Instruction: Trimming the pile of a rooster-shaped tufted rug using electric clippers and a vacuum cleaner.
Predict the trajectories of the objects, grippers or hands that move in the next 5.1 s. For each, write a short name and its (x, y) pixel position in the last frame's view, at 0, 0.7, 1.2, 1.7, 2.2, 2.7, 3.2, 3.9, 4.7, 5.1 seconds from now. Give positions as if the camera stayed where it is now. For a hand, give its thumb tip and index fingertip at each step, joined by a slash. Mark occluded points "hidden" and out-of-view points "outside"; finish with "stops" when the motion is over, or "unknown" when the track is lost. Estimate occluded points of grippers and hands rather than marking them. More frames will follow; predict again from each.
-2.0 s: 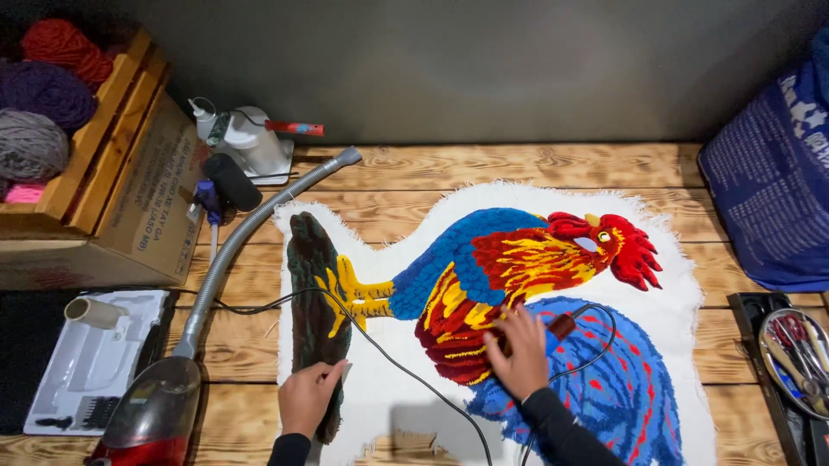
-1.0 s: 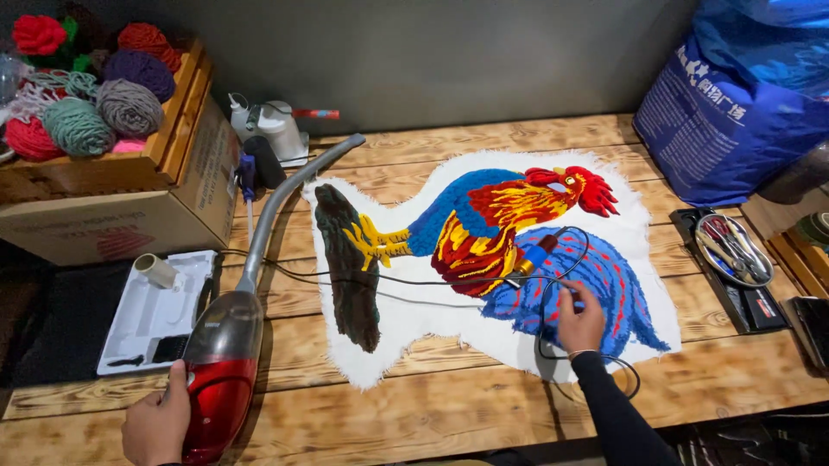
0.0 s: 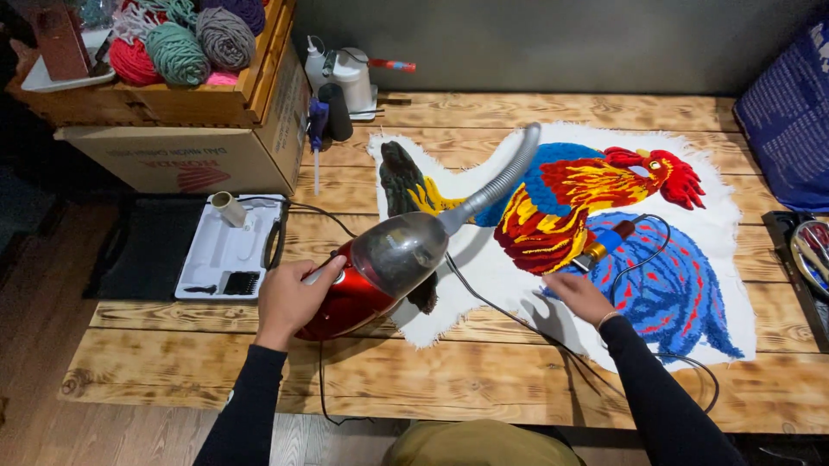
red handheld vacuum cleaner with grey hose: (386, 263) (382, 335) (388, 338) (323, 385) (334, 348) (359, 353) (352, 355) (341, 381) (350, 377) (330, 369)
corded electric clippers with blue band: (604, 246) (604, 246) (604, 246) (604, 246) (604, 246) (604, 246) (604, 246) (604, 246) (604, 246) (595, 260)
left hand: (337, 259)/(317, 285) (352, 310)/(326, 313) (356, 308)/(333, 310) (432, 296)/(422, 295) (265, 342)/(235, 329) (305, 341)/(281, 335) (328, 315)/(290, 308) (617, 308)/(609, 307) (600, 303)/(593, 310) (582, 332)/(578, 337)
right hand: (549, 280)/(545, 284) (713, 265)/(694, 280) (660, 273)/(653, 279) (600, 265)/(592, 271) (649, 264)/(623, 273) (659, 252)/(651, 261) (718, 237)/(694, 243) (628, 323)/(611, 334) (753, 385)/(756, 367) (578, 267)/(575, 279)

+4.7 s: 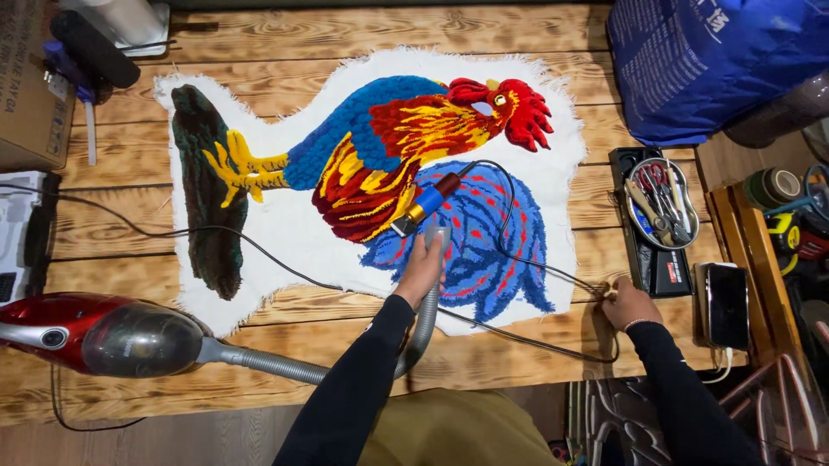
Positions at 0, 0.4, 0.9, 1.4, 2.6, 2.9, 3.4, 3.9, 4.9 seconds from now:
red handheld vacuum cleaner with grey hose: (129, 339) (128, 326) (119, 319) (127, 298) (146, 271) (146, 282) stops
corded electric clippers with blue band: (427, 202) (425, 193) (498, 206) (579, 207) (508, 140) (512, 139) (507, 145) (498, 142) (492, 144)
left hand: (440, 237)/(440, 242) (431, 263)/(433, 266) (420, 269)/(419, 274) (431, 212)/(430, 216) (425, 206)/(417, 193) (425, 214)/(423, 199) (423, 205)/(421, 192) stops
right hand: (596, 303)/(604, 285) (438, 192)/(439, 205) (515, 196)/(523, 204) (607, 200)/(598, 219) (516, 153)/(514, 164) (506, 172)/(512, 170) (504, 181)/(513, 176) (494, 179)/(502, 175) (487, 181)/(493, 179)

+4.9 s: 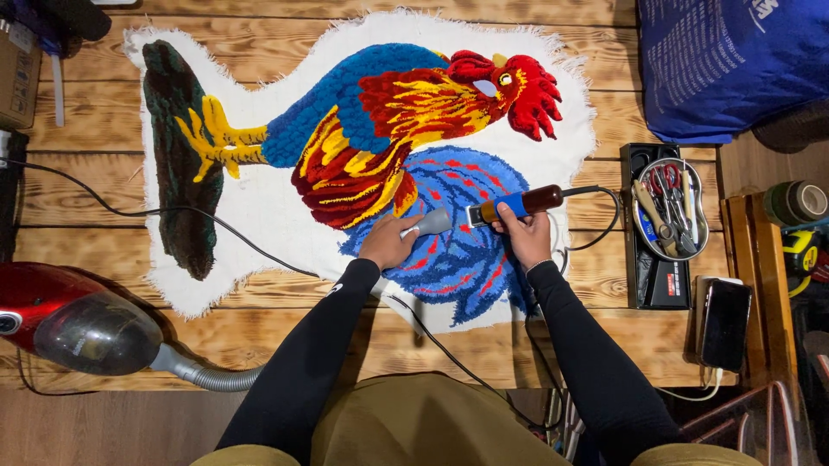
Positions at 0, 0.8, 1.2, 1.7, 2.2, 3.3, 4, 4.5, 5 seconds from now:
corded electric clippers with blue band: (513, 206) (510, 205) (519, 202) (509, 202) (514, 234) (505, 233) (506, 237) (496, 230) (507, 234)
right hand: (501, 207)/(509, 203) (498, 205)/(509, 200) (507, 201)/(514, 198) (499, 202)/(508, 196) (502, 231)/(524, 223) (493, 225)/(512, 223) (494, 229)/(516, 226) (484, 223)/(504, 220) (496, 225)/(516, 222)

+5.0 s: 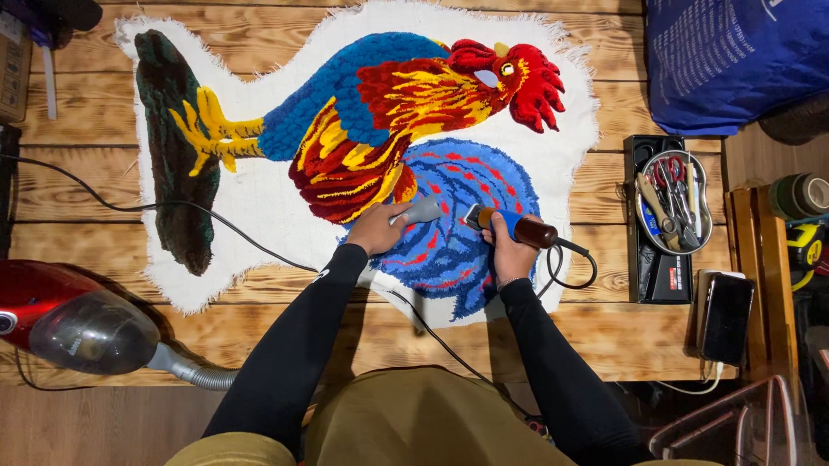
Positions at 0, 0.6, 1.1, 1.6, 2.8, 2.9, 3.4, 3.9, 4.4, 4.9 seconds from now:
red handheld vacuum cleaner with grey hose: (83, 329) (84, 330) (77, 337) (62, 329) (63, 332) (63, 332) (64, 331) (60, 333) stops
corded electric clippers with blue band: (509, 225) (497, 219) (515, 226) (513, 227) (504, 226) (500, 225) (495, 223) (529, 237) (528, 245) (524, 247)
left hand: (407, 218)/(411, 205) (407, 217)/(410, 203) (404, 225)/(409, 210) (404, 234)/(407, 220) (403, 233)/(407, 216) (403, 232)/(407, 217) (400, 232)/(406, 216) (406, 238)/(410, 223) (419, 250)/(426, 236) (423, 252)/(429, 236)
right hand: (497, 216)/(518, 213) (485, 211)/(507, 206) (503, 223)/(515, 218) (499, 223)/(504, 224) (489, 220)/(497, 220) (488, 219)/(493, 221) (482, 218)/(486, 219) (514, 232)/(524, 235) (513, 240)/(526, 240) (509, 240)/(517, 243)

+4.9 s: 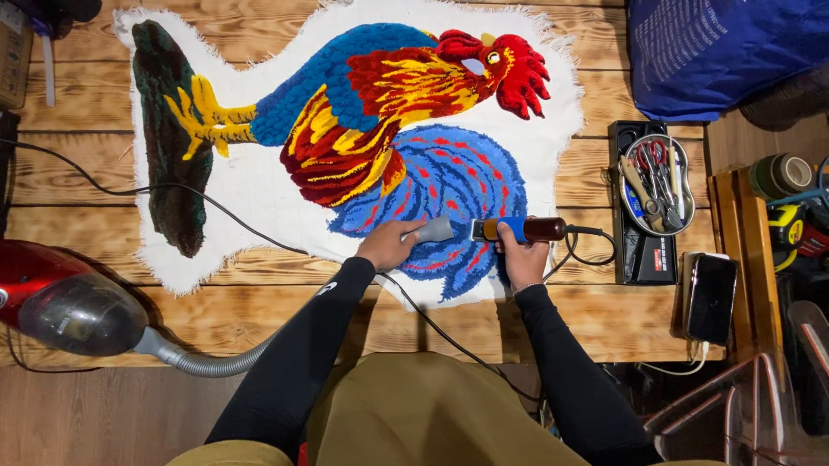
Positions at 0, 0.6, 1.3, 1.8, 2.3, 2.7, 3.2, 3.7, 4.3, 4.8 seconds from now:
corded electric clippers with blue band: (516, 230) (519, 232) (499, 226) (500, 227) (492, 225) (498, 225) (493, 216) (499, 211) (481, 203) (484, 163)
left hand: (419, 236)/(425, 222) (408, 229)/(413, 215) (405, 226)/(411, 213) (399, 233)/(402, 207) (396, 231)/(405, 206) (394, 230)/(403, 206) (395, 229)/(404, 204) (394, 232)/(403, 205) (395, 228)/(401, 205) (392, 230)/(395, 206)
right hand: (502, 224)/(509, 226) (507, 226)/(519, 225) (486, 221)/(494, 221) (489, 222)/(498, 223) (480, 220)/(484, 221) (485, 219)/(490, 219) (482, 210)/(487, 211) (487, 204)/(493, 206) (471, 198)/(479, 197) (473, 167)/(486, 155)

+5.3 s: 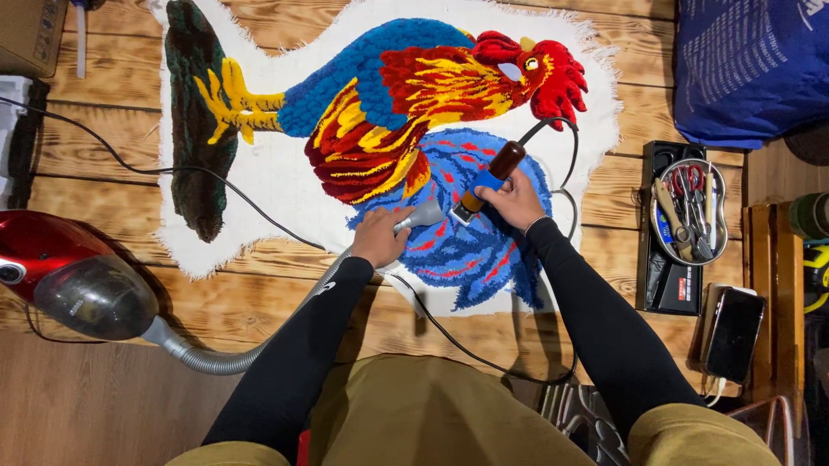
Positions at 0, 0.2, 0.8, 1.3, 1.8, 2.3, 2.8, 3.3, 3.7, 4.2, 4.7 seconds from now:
corded electric clippers with blue band: (488, 183) (493, 175) (479, 182) (480, 194) (530, 227) (518, 243) (516, 245) (507, 240) (512, 239) (499, 234) (494, 229)
right hand: (479, 188)/(488, 173) (482, 184)/(491, 170) (473, 188)/(479, 165) (471, 205)/(475, 186) (519, 224)/(529, 222) (504, 236)/(512, 238) (505, 237)/(515, 238) (497, 233)/(504, 233) (500, 231)/(506, 234) (488, 229)/(494, 228) (481, 226)/(494, 219)

